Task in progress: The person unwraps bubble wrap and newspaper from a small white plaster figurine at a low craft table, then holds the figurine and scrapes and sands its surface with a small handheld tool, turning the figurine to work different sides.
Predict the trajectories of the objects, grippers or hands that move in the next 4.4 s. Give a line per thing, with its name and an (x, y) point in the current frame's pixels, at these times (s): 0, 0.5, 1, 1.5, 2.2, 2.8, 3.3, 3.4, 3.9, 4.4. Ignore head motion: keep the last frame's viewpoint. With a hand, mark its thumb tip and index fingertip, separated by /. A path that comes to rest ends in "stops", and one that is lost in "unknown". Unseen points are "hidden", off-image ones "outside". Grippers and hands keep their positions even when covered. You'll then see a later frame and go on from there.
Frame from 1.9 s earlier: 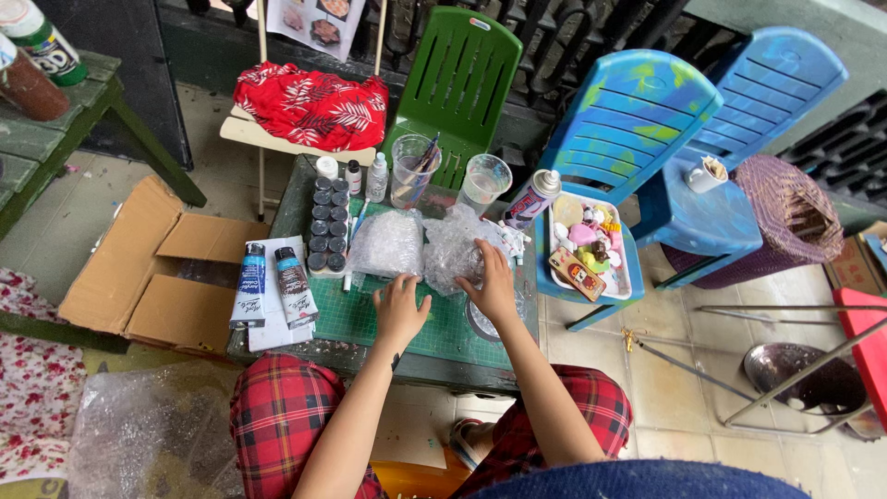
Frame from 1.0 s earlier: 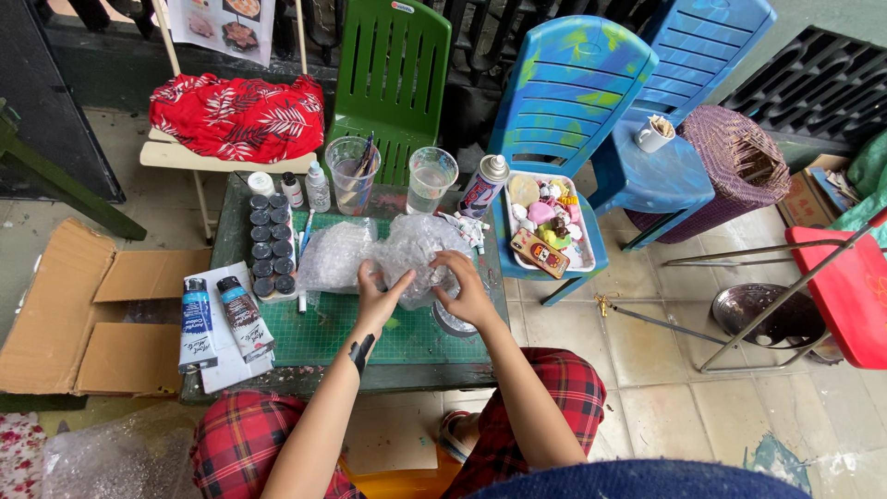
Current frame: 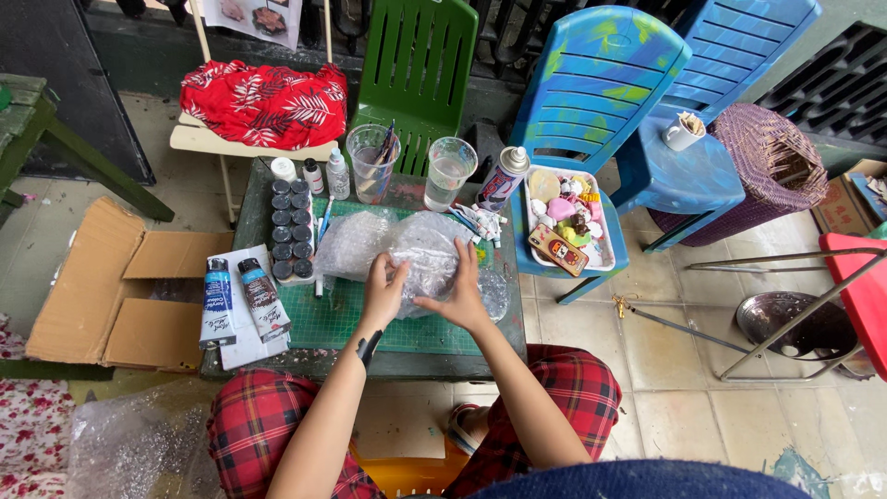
large bubble wrap sheet: (427, 255) (419, 255) (403, 249) (414, 265) (433, 288) (420, 295) (410, 280) (410, 278) (419, 271) (417, 271)
crumpled newspaper wrapping: hidden hidden hidden (416, 272) (425, 312) (401, 319) (402, 302) (402, 298) (403, 281) (394, 287)
left hand: (410, 258)/(398, 253) (428, 284)/(403, 261) (407, 274)/(409, 266) (382, 264)/(406, 264) (403, 340)/(414, 295) (390, 347)/(384, 294) (383, 307)/(388, 277) (395, 311)/(405, 278) (416, 320)/(405, 290) (397, 306)/(379, 284)
right hand: (420, 302)/(459, 244) (424, 294)/(445, 252) (416, 304)/(426, 253) (447, 269)/(454, 235) (507, 241)/(474, 240) (480, 263)/(473, 254) (417, 296)/(427, 280) (426, 298)/(429, 281) (434, 285)/(473, 264) (448, 285)/(455, 269)

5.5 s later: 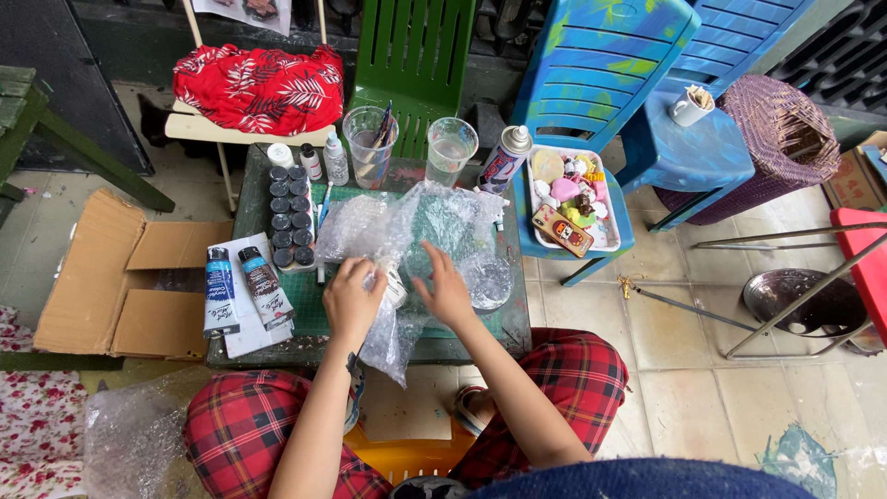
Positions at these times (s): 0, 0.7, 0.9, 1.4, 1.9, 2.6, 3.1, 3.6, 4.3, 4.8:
large bubble wrap sheet: (423, 256) (417, 257) (408, 252) (409, 298) (412, 296) (318, 214) (350, 209) (446, 253) (338, 234) (344, 240)
crumpled newspaper wrapping: (389, 281) (395, 279) (407, 280) (468, 246) (491, 241) (432, 242) (433, 247) (451, 270) (436, 280) (440, 266)
left hand: (384, 271)/(375, 270) (332, 265)/(350, 255) (321, 261)/(331, 254) (415, 323)/(372, 246) (416, 323)/(400, 272) (301, 258)/(281, 238) (342, 260)/(314, 247) (420, 289)/(405, 258) (341, 270)/(307, 260) (339, 273)/(306, 263)
right hand: (418, 282)/(422, 250) (384, 300)/(411, 251) (408, 280)/(414, 257) (493, 243)/(474, 232) (506, 246)/(509, 224) (423, 245)/(465, 228) (427, 258)/(481, 228) (438, 269)/(448, 241) (427, 320)/(450, 260) (436, 275)/(454, 248)

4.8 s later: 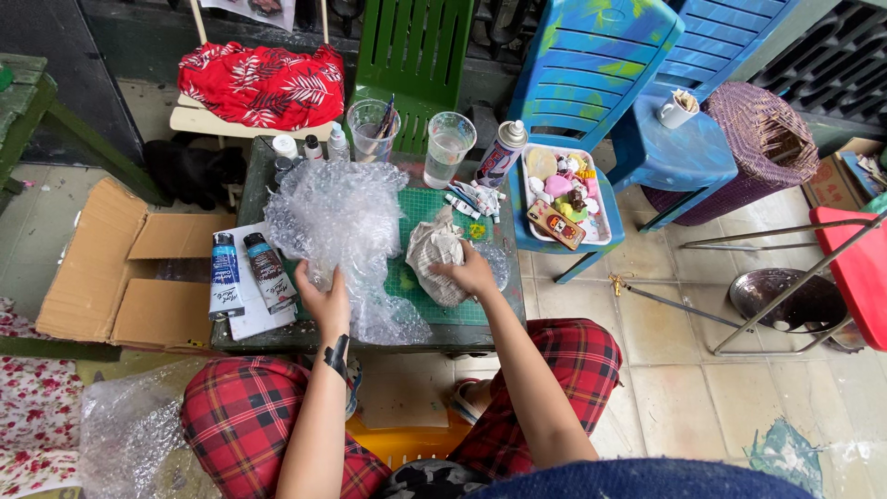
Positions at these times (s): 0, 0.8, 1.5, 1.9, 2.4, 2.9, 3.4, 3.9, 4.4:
large bubble wrap sheet: (344, 233) (347, 242) (345, 256) (426, 252) (369, 229) (108, 297) (165, 280) (159, 263) (167, 295)
crumpled newspaper wrapping: (438, 258) (427, 215) (436, 216) stops
left hand: (338, 265)/(305, 255) (347, 268)/(315, 264) (339, 268)/(340, 265) (415, 288)/(428, 277) (401, 289)/(358, 248) (132, 337)/(128, 322) (230, 298)/(202, 285) (224, 283)/(195, 262) (245, 325)/(219, 305)
right hand: (434, 269)/(450, 244) (440, 198)/(427, 206) (433, 293)/(457, 261) (434, 311)/(442, 257) (387, 277)/(377, 250) (309, 271)/(294, 256) (329, 259)/(318, 242) (326, 249)/(318, 233) (367, 255)/(354, 240)

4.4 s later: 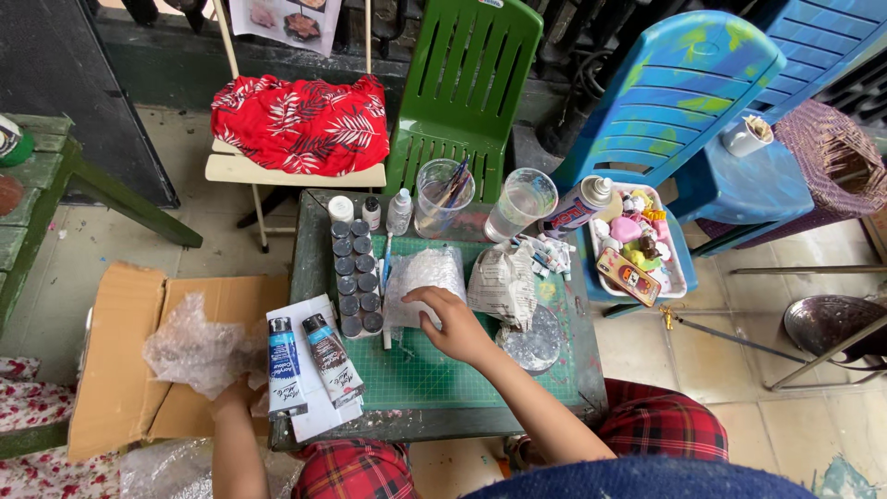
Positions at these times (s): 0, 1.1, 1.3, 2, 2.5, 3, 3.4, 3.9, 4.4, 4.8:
smaller bubble wrap sheet: (424, 281) (424, 281) (424, 281) (421, 287) (431, 312) (427, 324) (433, 327) (445, 323) (435, 340) (451, 326)
newspaper-wrapped bundle: hidden hidden hidden hidden hidden hidden hidden (440, 303) (424, 336) (439, 335)
round grey paint-speckled turntable: (529, 340) (517, 327) (512, 324) (544, 330) (557, 348) stops
left hand: (281, 374)/(253, 351) (450, 335)/(436, 310) (456, 335)/(443, 308) (425, 305)/(409, 270) (413, 311)/(417, 309) (401, 321)/(399, 318) (451, 338)/(404, 297) (454, 316)/(394, 280) (418, 307)/(412, 290) (431, 313)/(413, 285)
right hand: (422, 317)/(408, 301) (516, 323)/(543, 303) (513, 315)/(544, 294) (548, 311)/(569, 295) (452, 300)/(452, 274) (448, 300)/(450, 275) (450, 287)/(460, 287) (442, 343)/(455, 307) (434, 361)/(453, 336) (480, 307)/(481, 298)

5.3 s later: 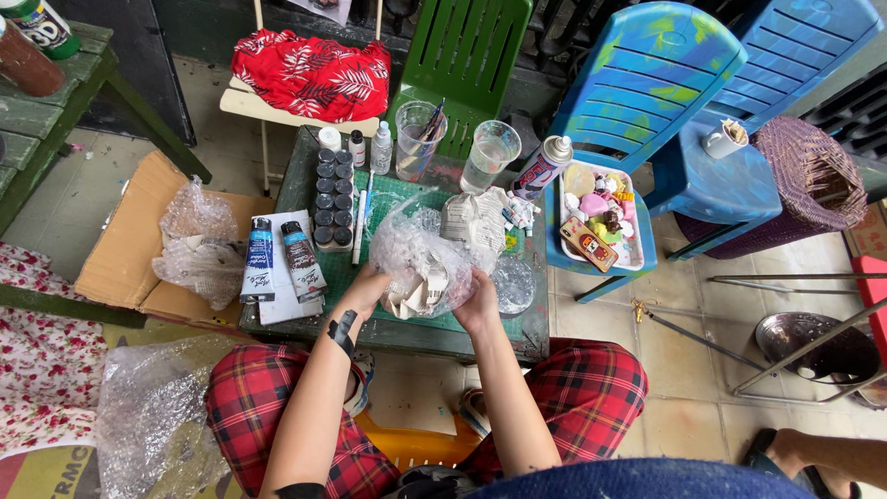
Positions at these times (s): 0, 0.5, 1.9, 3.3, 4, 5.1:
smaller bubble wrap sheet: (419, 261) (414, 259) (353, 256) (312, 238) (374, 268) (219, 269)
newspaper-wrapped bundle: (416, 284) (404, 286) (461, 264) (397, 248) (396, 238) (396, 238)
left hand: (408, 267)/(405, 250) (388, 265)/(391, 255) (360, 248)/(308, 227) (324, 247)/(310, 229) (370, 272)/(361, 230) (262, 277)/(251, 253)
right hand: (471, 265)/(452, 258) (440, 296)/(448, 279) (479, 262)/(467, 254) (395, 236)/(403, 236) (388, 270)/(401, 239) (275, 263)/(239, 238)

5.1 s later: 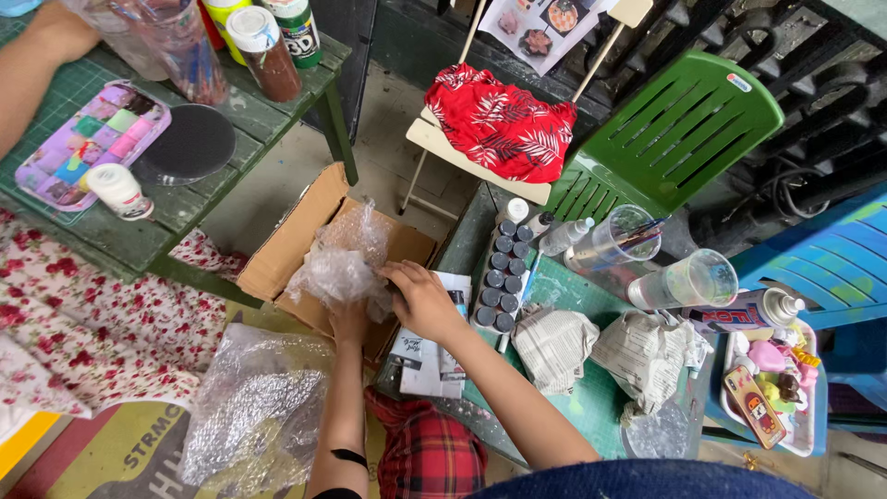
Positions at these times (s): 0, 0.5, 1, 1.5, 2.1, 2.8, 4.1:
smaller bubble wrap sheet: (337, 274) (345, 280) (352, 291) stops
crumpled newspaper wrapping: (646, 356) (646, 356) (627, 345) (606, 336) (597, 361) (613, 377) (557, 353)
left hand: (371, 295)/(368, 267) (396, 308)/(384, 287) (496, 272)/(497, 239) (591, 376)/(589, 312) (564, 343)/(588, 323) (601, 408)/(604, 375) (547, 388)/(560, 342)
right hand: (402, 302)/(379, 268) (413, 312)/(391, 282) (623, 341)/(644, 319) (597, 348)/(601, 333) (613, 352)/(604, 337) (546, 378)/(562, 344) (568, 368)/(576, 342)

